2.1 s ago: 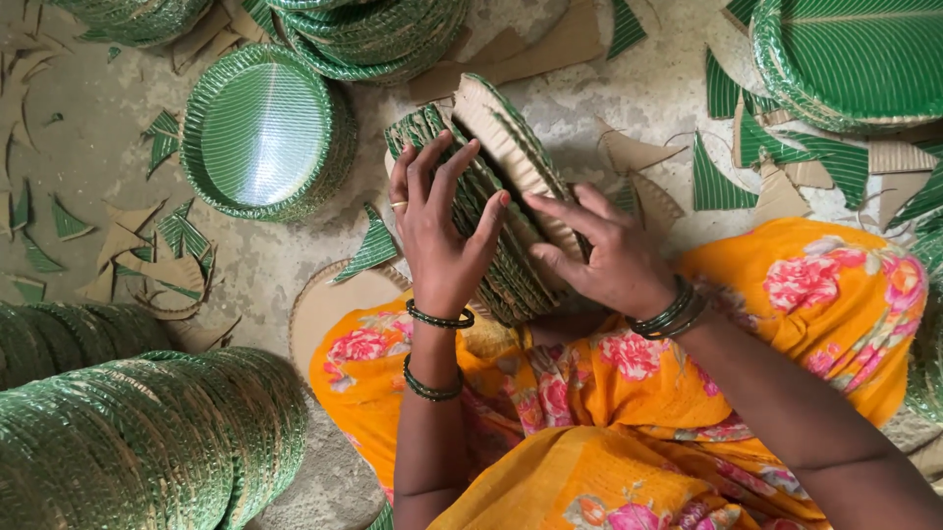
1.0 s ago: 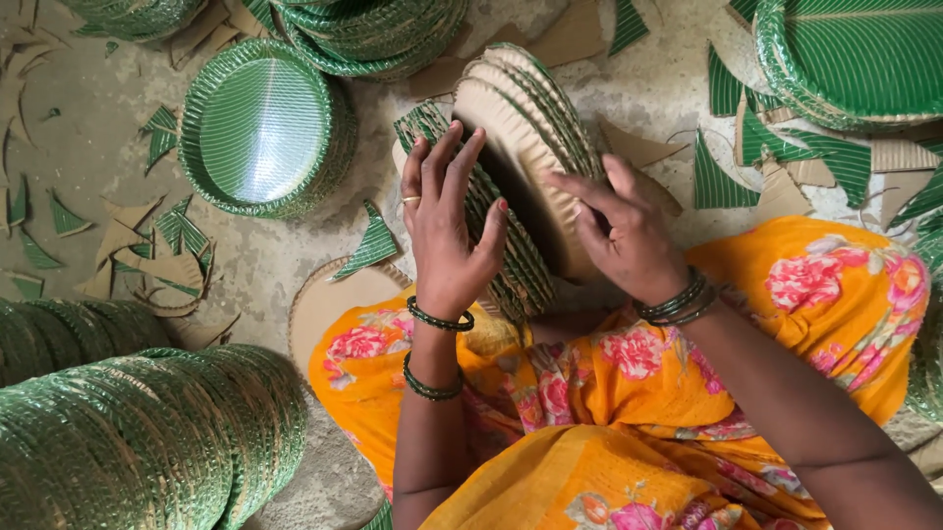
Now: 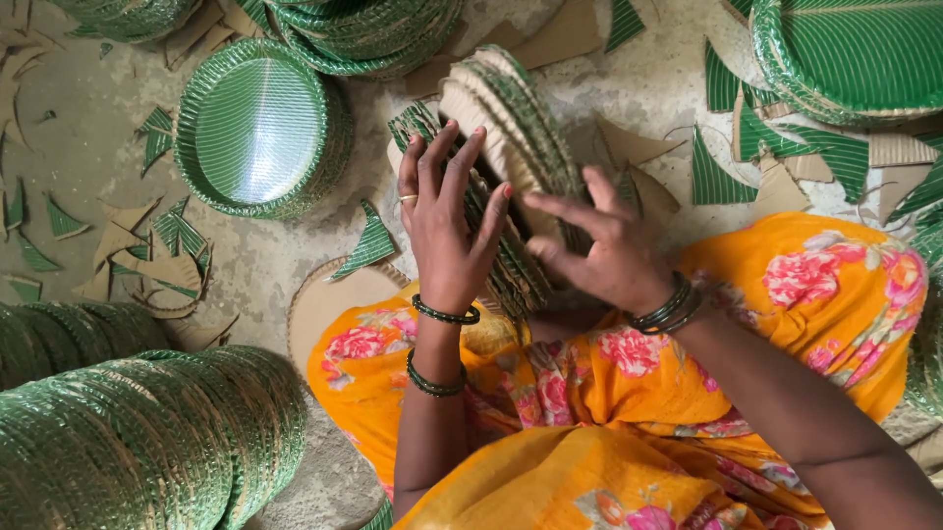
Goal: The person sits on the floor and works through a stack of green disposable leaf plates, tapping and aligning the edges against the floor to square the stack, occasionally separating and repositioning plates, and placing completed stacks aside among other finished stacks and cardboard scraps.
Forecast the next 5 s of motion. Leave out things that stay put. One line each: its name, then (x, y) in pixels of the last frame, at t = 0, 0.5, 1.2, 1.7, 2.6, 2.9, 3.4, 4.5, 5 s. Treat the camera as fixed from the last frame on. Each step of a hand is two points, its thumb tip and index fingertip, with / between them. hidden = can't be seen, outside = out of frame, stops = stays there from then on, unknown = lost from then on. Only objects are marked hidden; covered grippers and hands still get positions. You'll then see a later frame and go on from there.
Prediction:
stack of green leaf plates: (516, 155) (505, 156) (610, 26) (864, 81) outside outside outside hidden hidden
stack of green leaf plates: (469, 218) (461, 219) (396, 167) (419, 129) stops
left hand: (506, 190)/(477, 135) (510, 184)/(475, 132) (337, 209)/(318, 173) (631, 126)/(655, 105) outside outside outside/(934, 82) outside outside
right hand: (540, 241)/(531, 197) (535, 251)/(525, 193) (637, 137)/(749, 5) (940, 283)/outside outside outside outside unknown

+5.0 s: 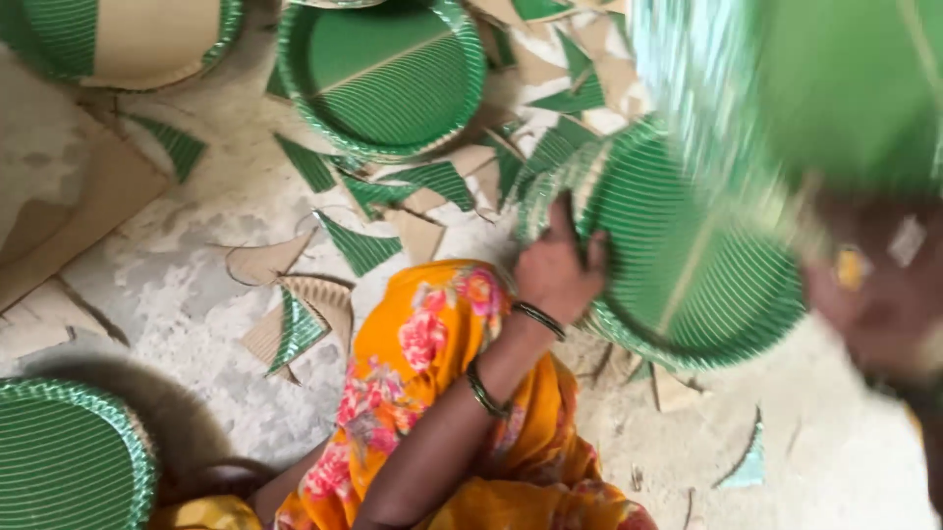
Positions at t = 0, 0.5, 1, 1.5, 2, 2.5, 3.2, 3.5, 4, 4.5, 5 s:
stack of green leaf plates: (52, 464) (52, 464) (52, 464) (52, 464) (52, 464) (52, 464) (52, 464) (52, 464) (163, 473) (123, 449) (123, 449)
stack of green leaf plates: (810, 96) (741, 229) (767, 246) (767, 246) (767, 246) (767, 246) hidden hidden hidden hidden hidden
stack of green leaf plates: (380, 71) (380, 71) (380, 71) (419, 50) (319, 0) (817, 141) (772, 228) hidden hidden hidden hidden
left hand: (601, 234)/(562, 190) (564, 205)/(562, 186) (447, 224)/(437, 209) (399, 99)/(365, 100) (302, 52)/(267, 59) (585, 56)/outside (638, 188)/(593, 130) (616, 222)/(560, 169) (129, 510)/outside (136, 513)/outside outside
right hand: (782, 246)/(784, 214) (718, 365)/(692, 317) (430, 43)/outside (516, 18)/outside (715, 302)/(695, 269) (813, 356)/(818, 319) (790, 272)/(813, 230) unknown

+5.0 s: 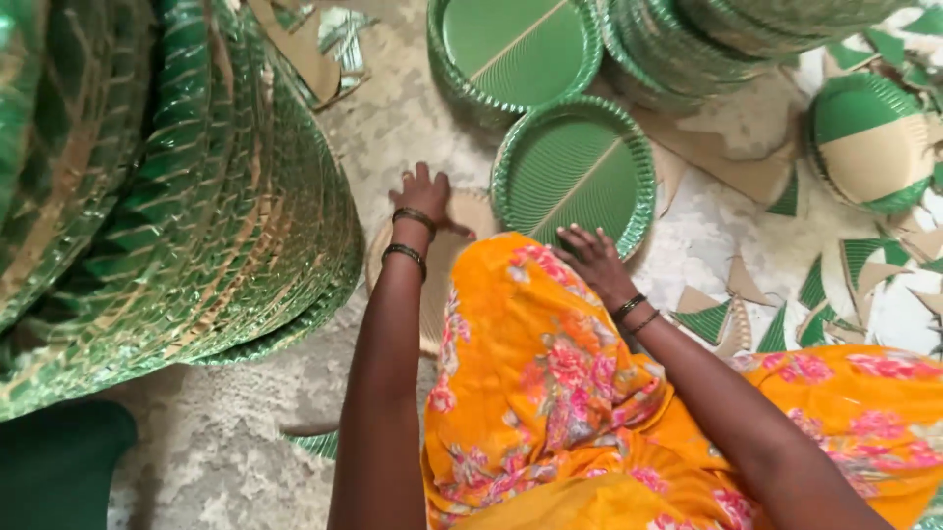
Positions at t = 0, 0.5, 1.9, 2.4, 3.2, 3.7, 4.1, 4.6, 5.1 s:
stack of green leaf plates: (573, 184) (632, 139) (661, 228) (653, 228) (676, 232) (695, 240) (686, 231) (679, 227) (687, 232)
brown-backed paper plate: (435, 258) hidden hidden hidden hidden outside stops
left hand: (469, 241)/(442, 181) (428, 195)/(436, 175) (660, 191)/(681, 182) (719, 202)/(731, 153) (729, 206)/(771, 174) (732, 213)/(751, 188) (730, 208)/(751, 186) (726, 212)/(751, 190) (717, 210)/(733, 188)
right hand: (566, 272)/(553, 246) (633, 240)/(662, 210) (689, 276)/(701, 250) (684, 242)/(667, 236) (705, 285)/(707, 247) (746, 275)/(761, 238) (736, 261)/(736, 237) (702, 271)/(713, 233) (722, 285)/(737, 250)

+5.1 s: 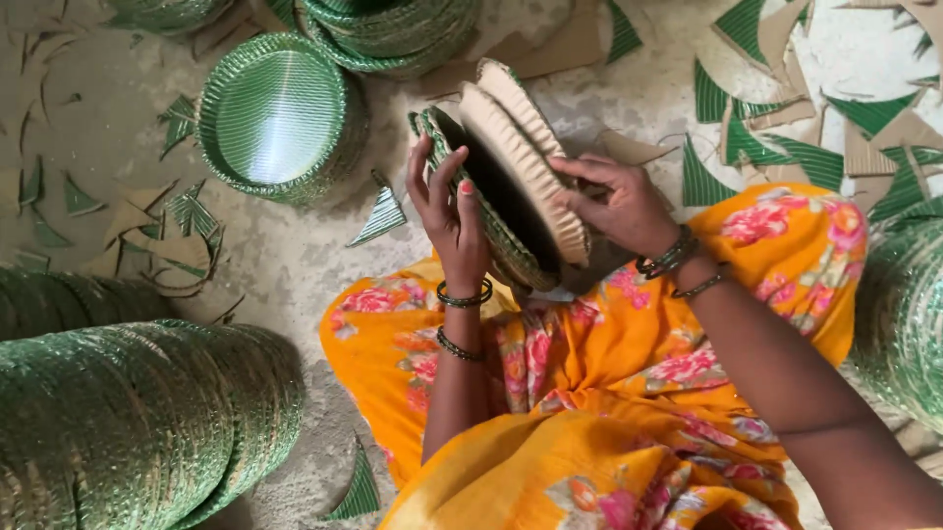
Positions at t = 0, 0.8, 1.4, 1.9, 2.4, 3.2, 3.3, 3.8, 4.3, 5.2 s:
stack of green leaf plates: (504, 184) (502, 176) (491, 181) (491, 181) (486, 177) (495, 171) (500, 169) (502, 170) (501, 170) (489, 144)
shiny stack of green leaf plates: (276, 115) (276, 115) (276, 115) (276, 115) (276, 115) (276, 115) (276, 115) (276, 115) (276, 115) (278, 134)
left hand: (466, 180)/(464, 151) (485, 185)/(478, 149) (488, 187)/(484, 153) (484, 187)/(484, 151) (485, 191)/(487, 150) (478, 196)/(464, 151) (473, 197)/(459, 153) (440, 198)/(440, 172) (487, 194)/(485, 168) (265, 181)/(278, 191)
right hand: (558, 208)/(550, 165) (557, 198)/(530, 173) (531, 223)/(518, 190) (533, 219)/(521, 178) (539, 213)/(520, 182) (534, 222)/(522, 180) (552, 205)/(534, 162) (561, 187)/(539, 153) (540, 216)/(551, 138) (564, 210)/(580, 142)

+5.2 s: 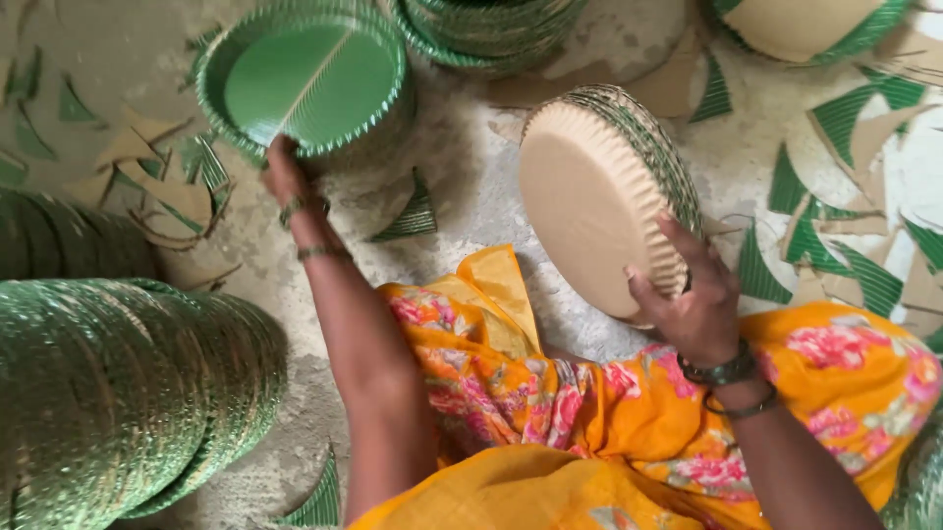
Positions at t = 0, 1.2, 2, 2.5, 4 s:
stack of green leaf plates: (607, 203) (730, 273) outside outside outside
shiny stack of green leaf plates: (302, 81) (625, 275) (641, 251) (617, 262) (676, 251)
left hand: (281, 134)/(291, 148) (590, 207)/(583, 157) (557, 197)/(544, 155) (563, 200)/(549, 159) (562, 209)/(560, 168)
right hand: (634, 274)/(680, 212) (632, 252)/(632, 196) (884, 184)/outside (585, 268)/(583, 206) (643, 243)/(639, 189)

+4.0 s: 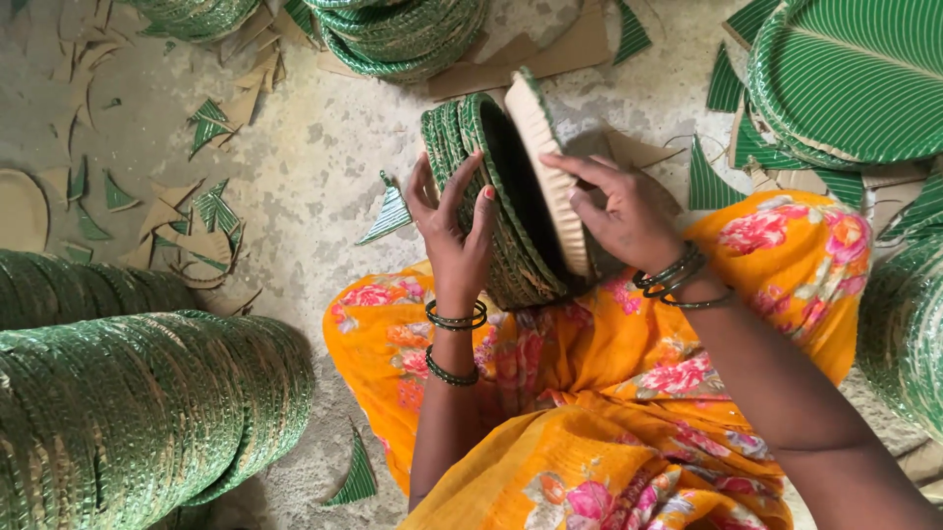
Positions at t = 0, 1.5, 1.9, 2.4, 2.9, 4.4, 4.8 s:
right hand: (566, 201)/(544, 155) (524, 236)/(519, 180) (569, 194)/(544, 161) (563, 203)/(543, 158) (537, 216)/(528, 175) (527, 231)/(515, 180) (524, 225)/(511, 178)

